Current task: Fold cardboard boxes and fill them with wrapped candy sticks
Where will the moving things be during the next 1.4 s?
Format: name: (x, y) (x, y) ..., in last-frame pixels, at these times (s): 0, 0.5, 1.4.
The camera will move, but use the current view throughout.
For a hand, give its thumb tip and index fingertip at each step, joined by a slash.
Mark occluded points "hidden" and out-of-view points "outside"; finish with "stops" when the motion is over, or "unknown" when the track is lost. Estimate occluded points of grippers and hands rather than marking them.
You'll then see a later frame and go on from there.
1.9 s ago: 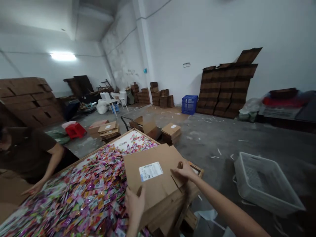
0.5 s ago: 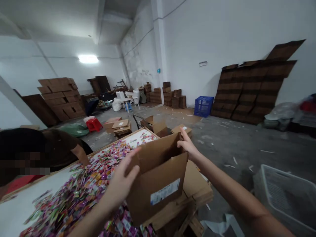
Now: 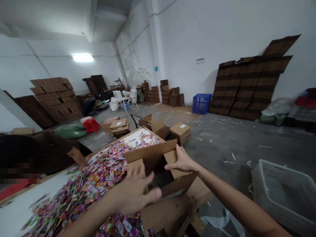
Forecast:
left hand: (158, 187)/(154, 174) (157, 165)/(155, 146) (165, 157)/(151, 152)
right hand: (165, 165)/(167, 141) (167, 165)/(166, 142) (151, 200)/(155, 179)

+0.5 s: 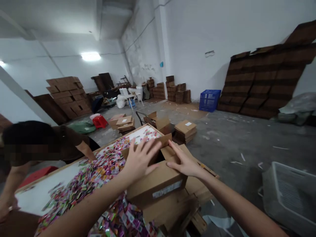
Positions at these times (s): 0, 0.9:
left hand: (157, 163)/(157, 144) (166, 156)/(153, 150)
right hand: (167, 164)/(168, 141) (150, 197)/(155, 177)

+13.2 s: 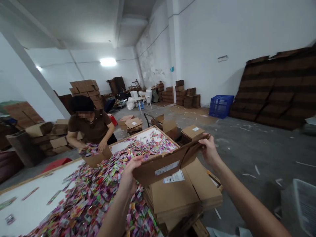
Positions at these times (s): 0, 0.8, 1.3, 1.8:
brown cardboard box with white label: (169, 163) (176, 164) (173, 162) (174, 166)
left hand: (141, 159)/(141, 156) (170, 163)/(162, 168) (168, 154)/(166, 156) unknown
right hand: (200, 139)/(205, 135) (182, 159)/(188, 140) (176, 182)/(179, 157) (166, 187)/(175, 176)

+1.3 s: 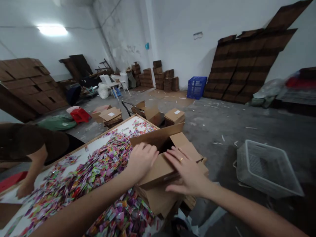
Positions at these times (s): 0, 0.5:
right hand: (169, 181)/(169, 152) (158, 185)/(165, 169)

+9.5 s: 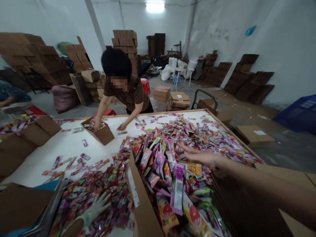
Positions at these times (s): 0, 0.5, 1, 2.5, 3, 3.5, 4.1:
brown cardboard box with white label: (291, 191) (291, 191) (291, 191) (291, 191) outside outside hidden
bunch of wrapped candy sticks: (165, 174) (132, 218) (113, 215) hidden hidden hidden hidden
right hand: (181, 152)/(173, 145) (137, 226)/(130, 197) (121, 196)/(121, 192) (241, 213)/(232, 204) outside outside unknown

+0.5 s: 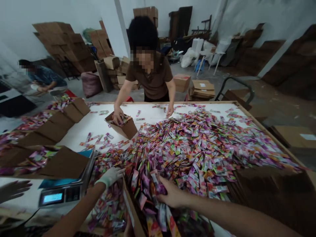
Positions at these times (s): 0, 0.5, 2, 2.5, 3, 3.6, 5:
brown cardboard box with white label: (139, 211) (122, 200) hidden hidden hidden hidden hidden
brown cardboard box with white label: (279, 188) (279, 188) (279, 188) (238, 186) (257, 162) (267, 158) (239, 189)
bunch of wrapped candy sticks: (153, 191) (136, 184) hidden hidden hidden hidden hidden
left hand: (126, 166)/(125, 166) (118, 208)/(114, 194) unknown
right hand: (157, 198)/(150, 174) (142, 171)/(141, 168) (274, 216)/(263, 206) outside unknown

